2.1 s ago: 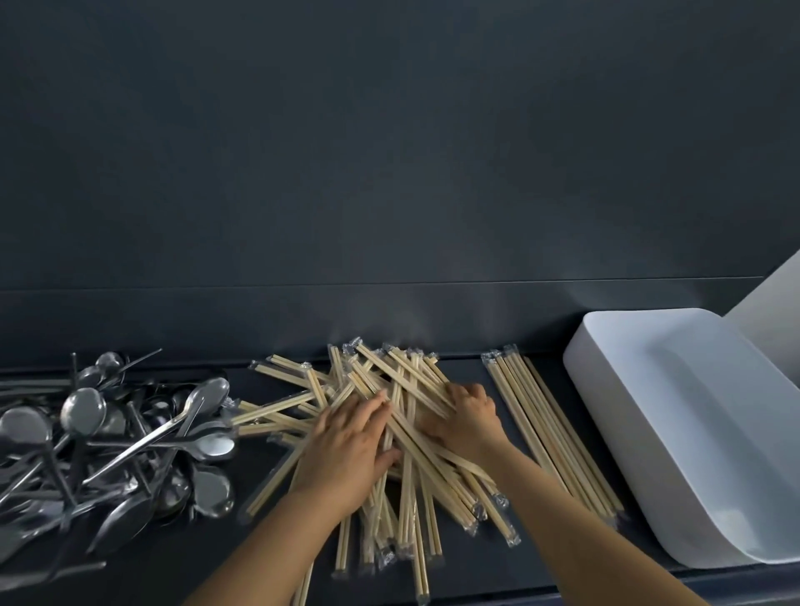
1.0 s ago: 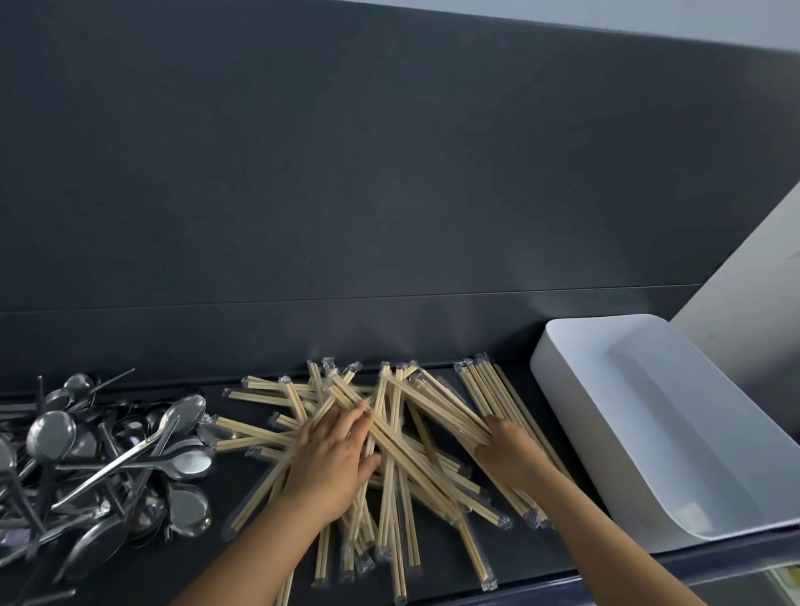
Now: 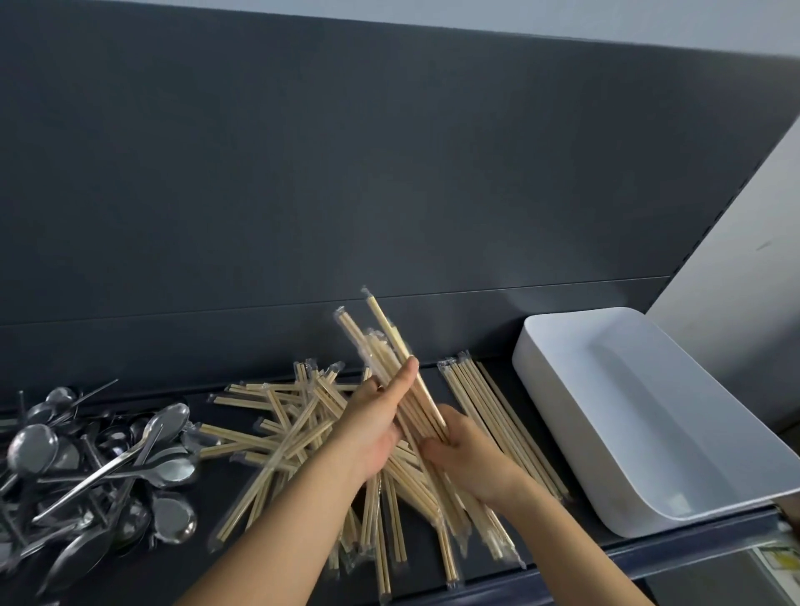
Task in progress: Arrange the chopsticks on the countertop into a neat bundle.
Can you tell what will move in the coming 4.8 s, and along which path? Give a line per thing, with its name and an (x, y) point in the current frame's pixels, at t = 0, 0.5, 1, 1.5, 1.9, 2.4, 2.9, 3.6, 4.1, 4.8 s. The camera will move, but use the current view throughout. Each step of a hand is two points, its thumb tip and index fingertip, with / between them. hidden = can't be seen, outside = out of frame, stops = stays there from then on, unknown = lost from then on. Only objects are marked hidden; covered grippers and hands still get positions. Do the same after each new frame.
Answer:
bunch of wrapped chopsticks: (425, 422) (371, 388) (370, 379) (364, 368) (413, 353) (504, 346) (468, 365) (459, 364) (463, 373) (499, 429)
left hand: (417, 364)/(419, 377) (370, 342)/(369, 340) (353, 329)/(353, 326) (390, 338)/(387, 349) (426, 372)/(422, 359) (475, 401)/(452, 357) (425, 430)/(422, 395) (485, 324)/(475, 293) (433, 314)/(424, 315) (396, 431)/(400, 405)
right hand: (420, 440)/(413, 430) (386, 423)/(384, 374) (469, 392)/(442, 403) (442, 389)/(416, 392) (406, 367)/(423, 333) (485, 314)/(484, 324) (437, 354)/(447, 348) (428, 368)/(423, 358) (468, 410)/(468, 390) (478, 431)/(499, 410)

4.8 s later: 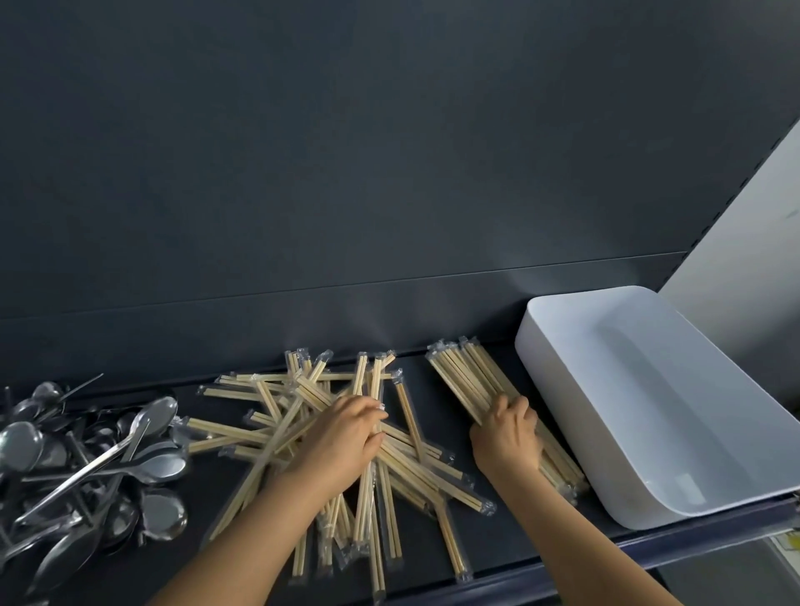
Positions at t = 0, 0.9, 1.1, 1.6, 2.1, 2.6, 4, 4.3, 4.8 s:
bunch of wrapped chopsticks: (394, 452) (385, 449) (383, 439) (403, 430) (432, 414) (466, 356) (608, 278) (536, 309) (400, 360)
few wrapped chopstick pairs: hidden hidden hidden hidden hidden (399, 444) (435, 402) (385, 292) (364, 337)
left hand: (390, 423)/(395, 395) (326, 421)/(306, 382) (323, 437)/(276, 388) (329, 445)/(294, 392) (338, 431)/(312, 383) (377, 441)/(388, 411) (413, 405)/(418, 396) (394, 316)/(400, 307) (379, 340)/(381, 335)
right hand: (478, 420)/(501, 397) (361, 468)/(404, 400) (363, 458)/(395, 416) (386, 429)/(398, 427) (410, 407)/(415, 406) (433, 342)/(447, 363) (565, 274)/(571, 300) (496, 309)/(505, 329) (373, 371)/(383, 364)

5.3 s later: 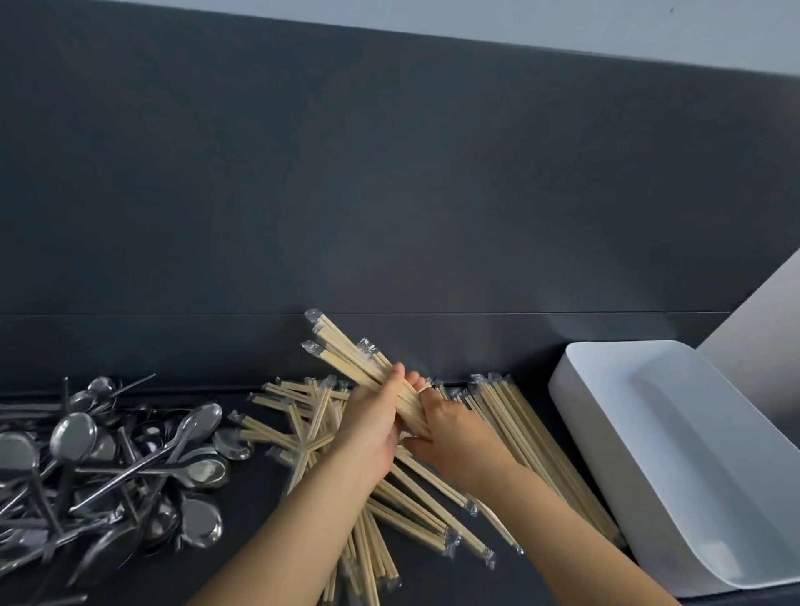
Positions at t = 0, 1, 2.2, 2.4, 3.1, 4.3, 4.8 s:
bunch of wrapped chopsticks: (398, 394) (389, 395) (445, 393) (498, 413) (506, 460) (495, 470) (495, 470)
few wrapped chopstick pairs: (390, 390) (384, 392) (440, 393) (494, 413) (502, 460) hidden hidden
bunch of wrapped chopsticks: hidden hidden (351, 478) (351, 478) (351, 478) (351, 478) (331, 492)
left hand: (403, 367)/(412, 372) (381, 352)/(382, 355) (479, 391)/(476, 410) (474, 423)/(450, 407) (384, 426)/(378, 392) (324, 369)/(328, 366) (305, 477)/(287, 462)
right hand: (402, 428)/(414, 396) (473, 414)/(443, 420) (466, 468)/(468, 440) (522, 469)/(523, 447) (492, 537)/(521, 481) (361, 474)/(376, 456) (333, 497)/(368, 462)

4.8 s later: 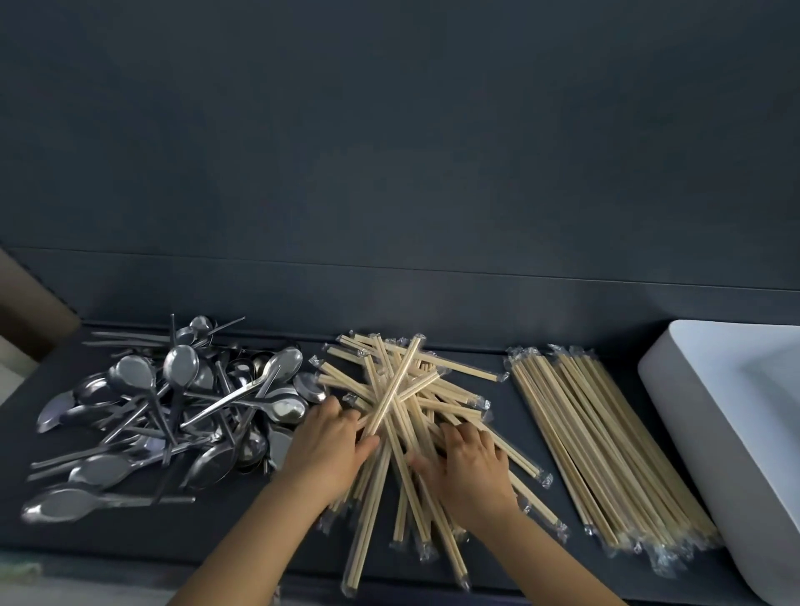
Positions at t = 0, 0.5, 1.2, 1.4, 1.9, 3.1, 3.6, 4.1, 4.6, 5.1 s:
bunch of wrapped chopsticks: (402, 444) (420, 443) (445, 433) (459, 422) (488, 411) (487, 376) (506, 344) (450, 334) (445, 352) (445, 346)
left hand: (379, 426)/(361, 410) (415, 425)/(400, 454) (401, 450)/(395, 410) (404, 436)/(394, 408) (441, 362)/(449, 371) (488, 354)/(472, 346) (550, 332)/(526, 300) (455, 290)/(451, 284) (439, 297)/(440, 298) (456, 298)/(460, 318)
right hand: (406, 448)/(438, 421) (390, 458)/(425, 419) (444, 440)/(447, 426) (457, 428)/(462, 417) (485, 430)/(485, 410) (458, 411)/(477, 383) (483, 394)/(477, 343) (481, 427)/(497, 374) (570, 376)/(534, 365) (566, 367)/(528, 359)

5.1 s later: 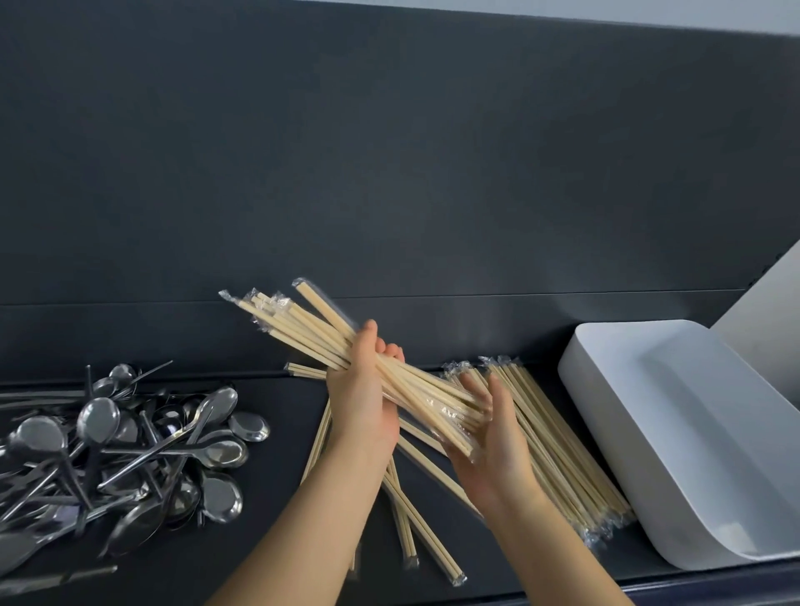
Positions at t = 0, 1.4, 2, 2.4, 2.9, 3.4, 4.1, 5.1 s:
bunch of wrapped chopsticks: (372, 369) (434, 394) (414, 392) (431, 355) (512, 415) (508, 438) stops
bunch of wrapped chopsticks: (390, 475) (390, 475) (390, 475) (390, 475) (390, 475) (390, 475) (350, 449) (382, 473)
left hand: (378, 322)/(383, 340) (468, 401)/(453, 401) (446, 387)/(438, 385) (464, 335)/(456, 342) (459, 436)/(446, 389) (447, 475)/(440, 459) (341, 444)/(321, 405) (345, 455)/(351, 434)
right hand: (483, 376)/(452, 372) (386, 300)/(386, 269) (423, 308)/(425, 275) (437, 451)/(456, 378) (533, 449)/(540, 437) (493, 501)/(507, 422) (402, 392)/(387, 354) (372, 495)/(405, 445)

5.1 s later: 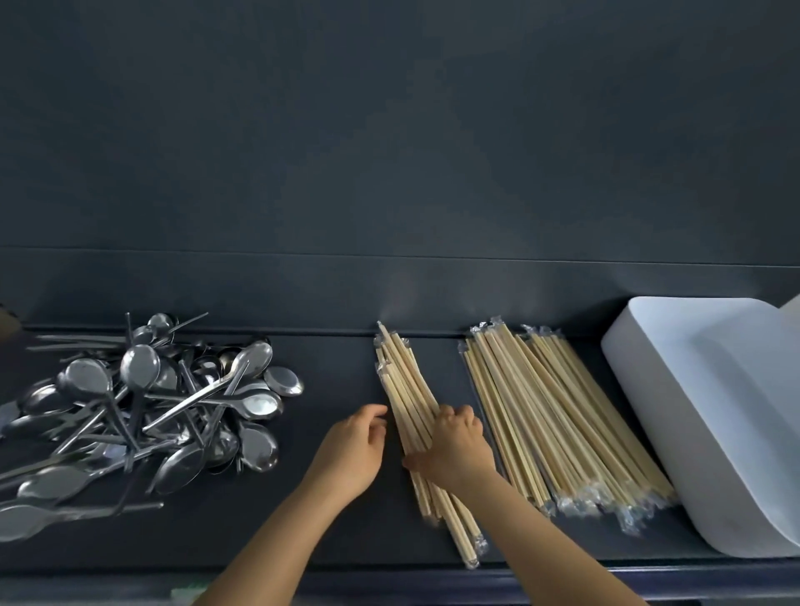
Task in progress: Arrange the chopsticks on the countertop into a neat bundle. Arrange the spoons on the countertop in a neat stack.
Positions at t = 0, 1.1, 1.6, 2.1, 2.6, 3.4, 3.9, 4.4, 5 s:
bunch of wrapped chopsticks: (422, 437) (421, 344) (420, 368) (418, 369) (458, 375) (483, 424) (481, 418) stops
left hand: (380, 416)/(386, 395) (453, 312)/(455, 290) (460, 357)/(462, 322) (457, 353)/(456, 334) (480, 314)/(474, 318) (486, 404)/(463, 367) (400, 396)/(399, 372) (147, 422)/(155, 389) (61, 393)/(64, 359)
right hand: (405, 457)/(439, 410) (400, 408)/(418, 355) (398, 401)/(403, 384) (399, 411)/(406, 395) (449, 423)/(453, 382) (483, 432)/(485, 387) (427, 404)/(436, 363) (227, 425)/(246, 380) (120, 382)/(153, 334)

